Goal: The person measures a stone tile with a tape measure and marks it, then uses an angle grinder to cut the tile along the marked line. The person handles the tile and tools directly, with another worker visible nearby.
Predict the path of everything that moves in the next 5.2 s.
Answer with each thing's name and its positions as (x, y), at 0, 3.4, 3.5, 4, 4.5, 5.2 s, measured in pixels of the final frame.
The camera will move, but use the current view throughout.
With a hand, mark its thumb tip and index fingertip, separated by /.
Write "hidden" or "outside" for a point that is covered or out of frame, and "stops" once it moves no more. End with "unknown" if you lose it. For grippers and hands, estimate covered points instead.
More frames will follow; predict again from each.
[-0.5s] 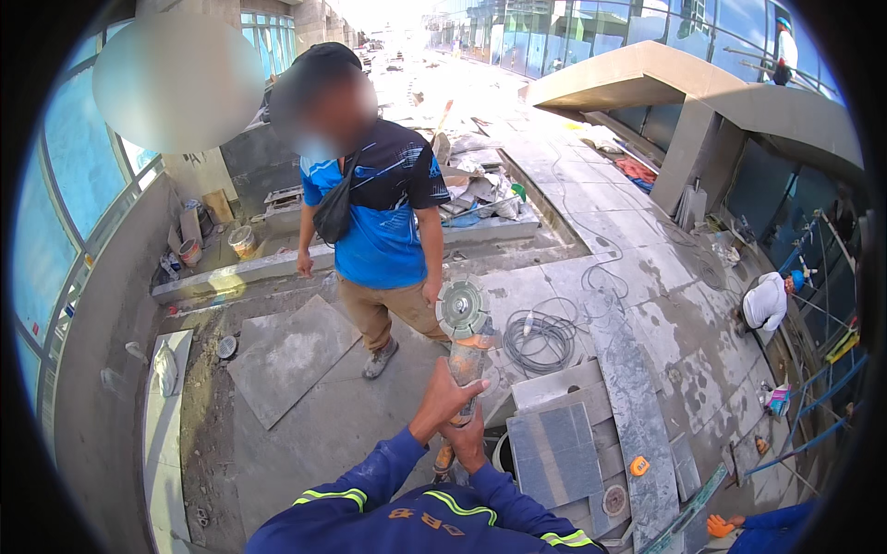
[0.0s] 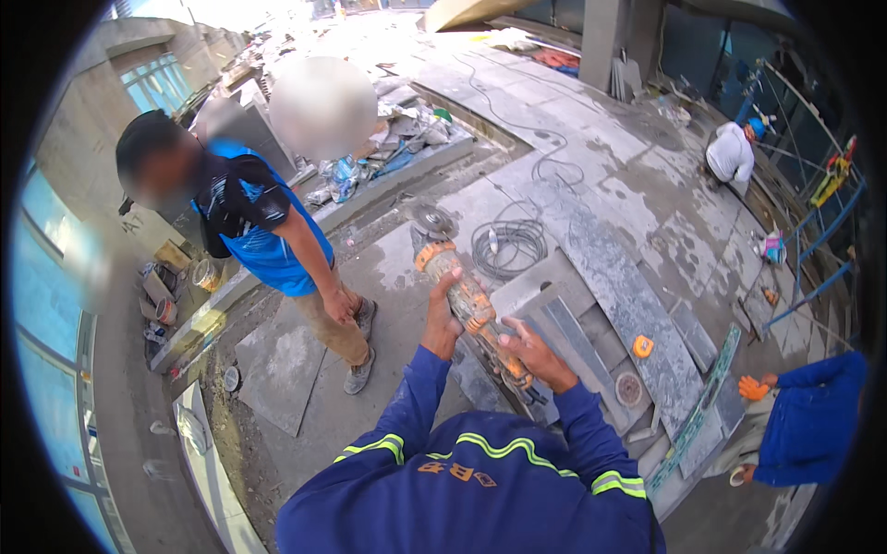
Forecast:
orange angle grinder: (468, 302) (403, 343) (410, 341) (405, 346) (403, 341) (397, 343)
notched blue-grey stone tile: (557, 346) (557, 346) (557, 346) (546, 367) stops
left hand: (444, 272)/(454, 271) (399, 317)/(405, 323) stops
right hand: (499, 346)/(493, 334) (571, 416)/(583, 408) (571, 414)/(584, 405) (566, 406)/(580, 394) stops

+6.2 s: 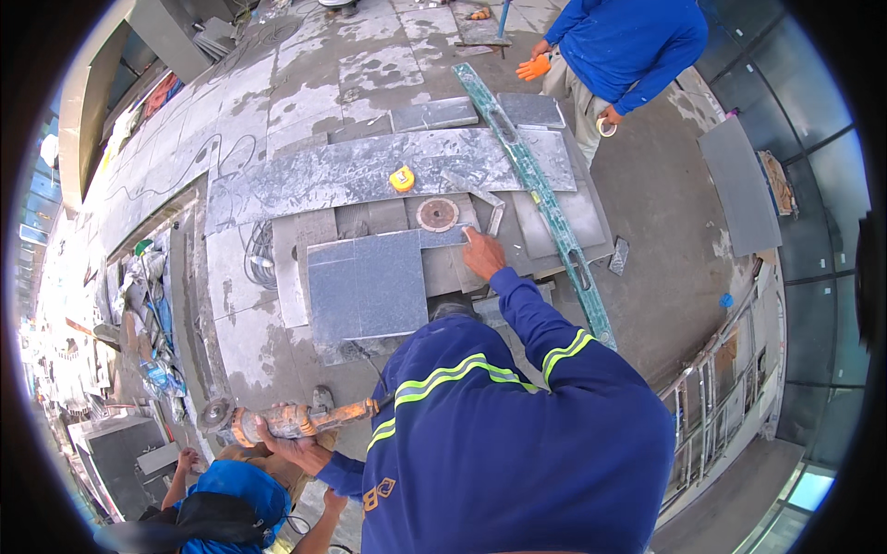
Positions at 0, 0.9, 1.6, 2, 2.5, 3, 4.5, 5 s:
orange angle grinder: (280, 421) (284, 421) (285, 444) (287, 412) (344, 386) (342, 381) (306, 377) (328, 356)
notched blue-grey stone tile: (369, 285) (371, 284) (373, 284) (374, 281) (210, 450) (378, 292) (354, 296) (355, 292)
left hand: (256, 417)/(267, 406) (256, 417)/(268, 407) (257, 443)/(269, 432) (263, 418)/(268, 412) (252, 410)/(258, 401) (311, 374)/(317, 370) (328, 366)/(325, 360) (303, 357)/(310, 354)
right hand: (467, 247)/(466, 231) (417, 279)/(411, 259) (423, 251)/(430, 258) (400, 245)/(405, 235) outside/(170, 552) (406, 257)/(400, 238) (396, 266)/(372, 248) (412, 257)/(390, 241)

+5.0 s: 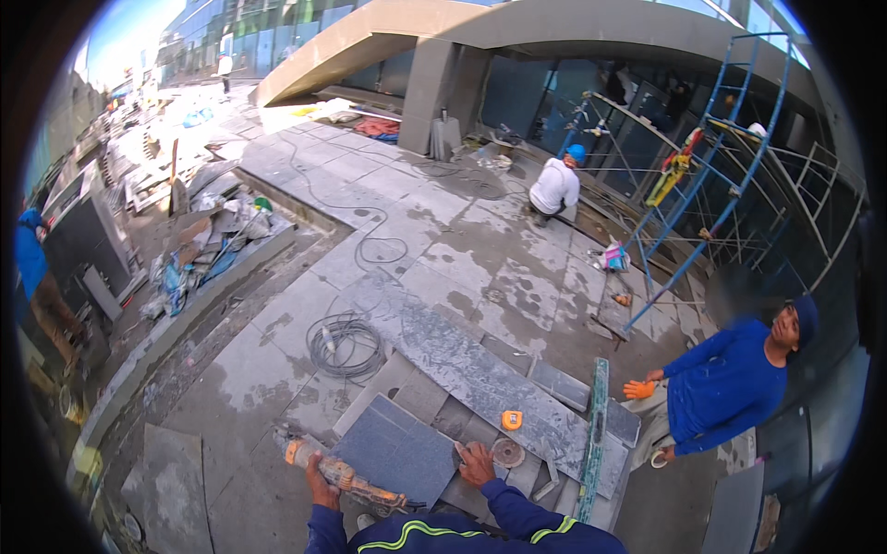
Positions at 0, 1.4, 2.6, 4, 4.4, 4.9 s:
orange angle grinder: (334, 471) (366, 475) (381, 438) stops
left hand: (316, 453)/(321, 454) (363, 456)/(359, 454) (385, 423)/(382, 429) stops
right hand: (461, 467)/(457, 445) (391, 517)/(408, 484) (411, 479)/(419, 466) stops

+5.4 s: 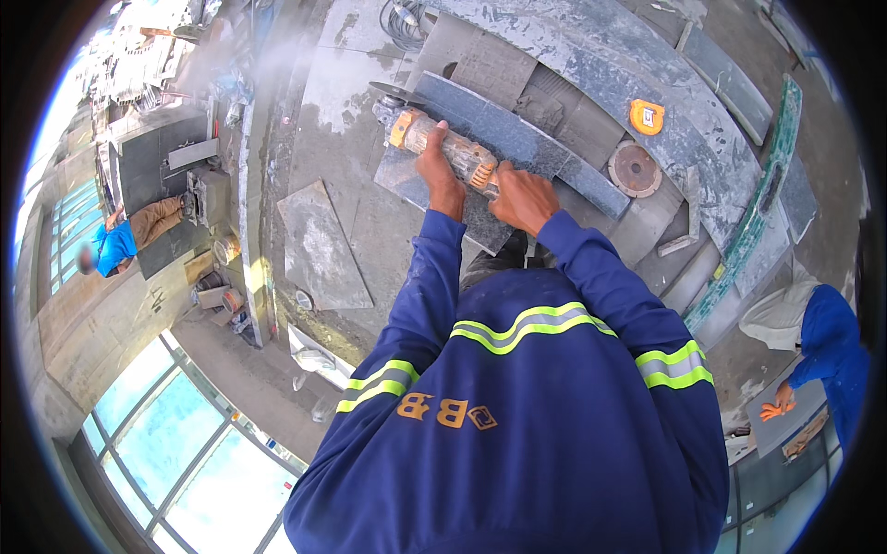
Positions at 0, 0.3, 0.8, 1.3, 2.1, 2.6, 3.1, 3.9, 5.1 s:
orange angle grinder: (445, 147) (452, 151) (453, 154) (455, 155) (451, 151) (461, 159) (459, 159) (460, 158) (452, 149)
left hand: (441, 124)/(444, 127) (449, 130)/(451, 133) (450, 133)/(452, 136) (451, 133)/(451, 134) (451, 130)/(450, 132) (459, 137)/(462, 140) (459, 137)/(460, 140) (459, 137)/(461, 139) (449, 126)/(450, 129)
right hand: (501, 198)/(509, 181) (505, 207)/(516, 186) (510, 209)/(518, 191) (510, 209)/(518, 193) (504, 207)/(517, 187) (513, 218)/(526, 196) (513, 216)/(525, 196) (514, 216)/(527, 195) (506, 204)/(516, 184)

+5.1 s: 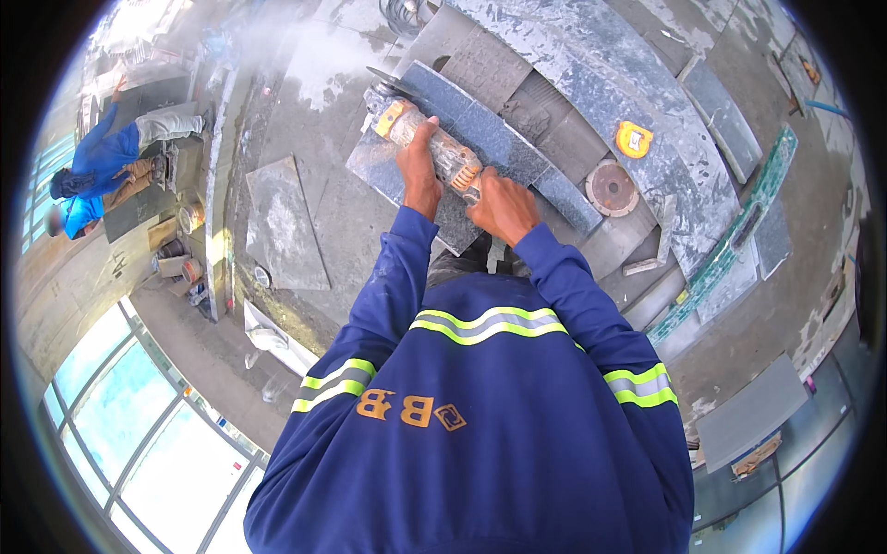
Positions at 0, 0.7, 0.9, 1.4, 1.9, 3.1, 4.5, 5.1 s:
orange angle grinder: (431, 144) (434, 144) (445, 158) (434, 144) (450, 163) (442, 159) (443, 153) (455, 167)
left hand: (432, 121)/(432, 123) (435, 123)/(435, 126) (446, 137)/(446, 139) (436, 123)/(435, 125) (455, 144)/(455, 146) (445, 135)/(444, 137) (448, 130)/(448, 134) (460, 144)/(460, 146)
right hand: (478, 206)/(490, 188) (480, 205)/(493, 189) (489, 223)/(504, 205) (480, 206)/(493, 189) (496, 231)/(512, 211) (491, 219)/(503, 201) (491, 218)/(506, 198) (502, 230)/(518, 212)

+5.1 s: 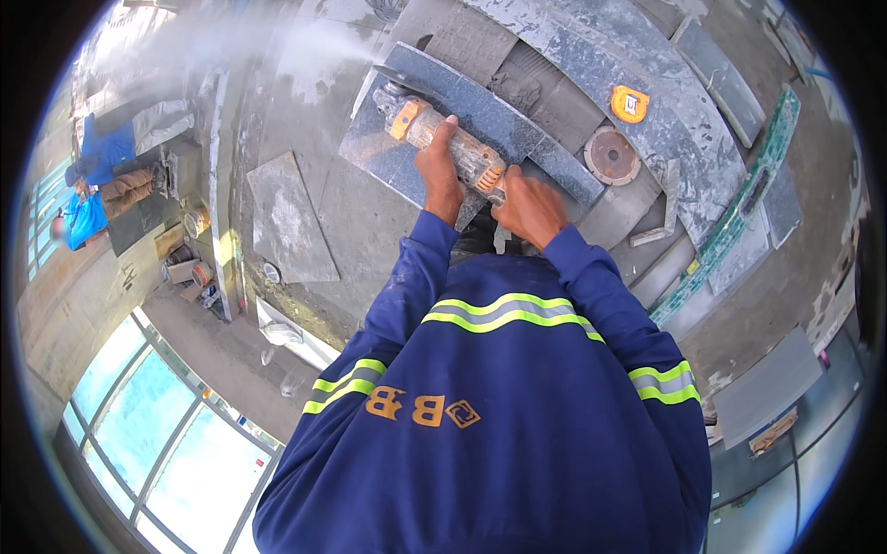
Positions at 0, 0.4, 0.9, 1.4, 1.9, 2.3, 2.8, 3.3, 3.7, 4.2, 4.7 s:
orange angle grinder: (448, 144) (448, 144) (445, 138) (453, 149) (462, 159) (449, 146) (455, 148) stops
left hand: (450, 120)/(452, 123) (452, 122)/(452, 124) (448, 115)/(450, 119) (456, 125)/(457, 129) (467, 133)/(467, 137) (454, 121)/(455, 125) (460, 126)/(460, 129) stops
right hand: (502, 205)/(516, 186) (504, 207)/(517, 187) (500, 201)/(514, 181) (507, 211)/(521, 191) (514, 221)/(529, 201) (505, 207)/(518, 187) (508, 211)/(523, 191) (511, 219)/(527, 198) stops

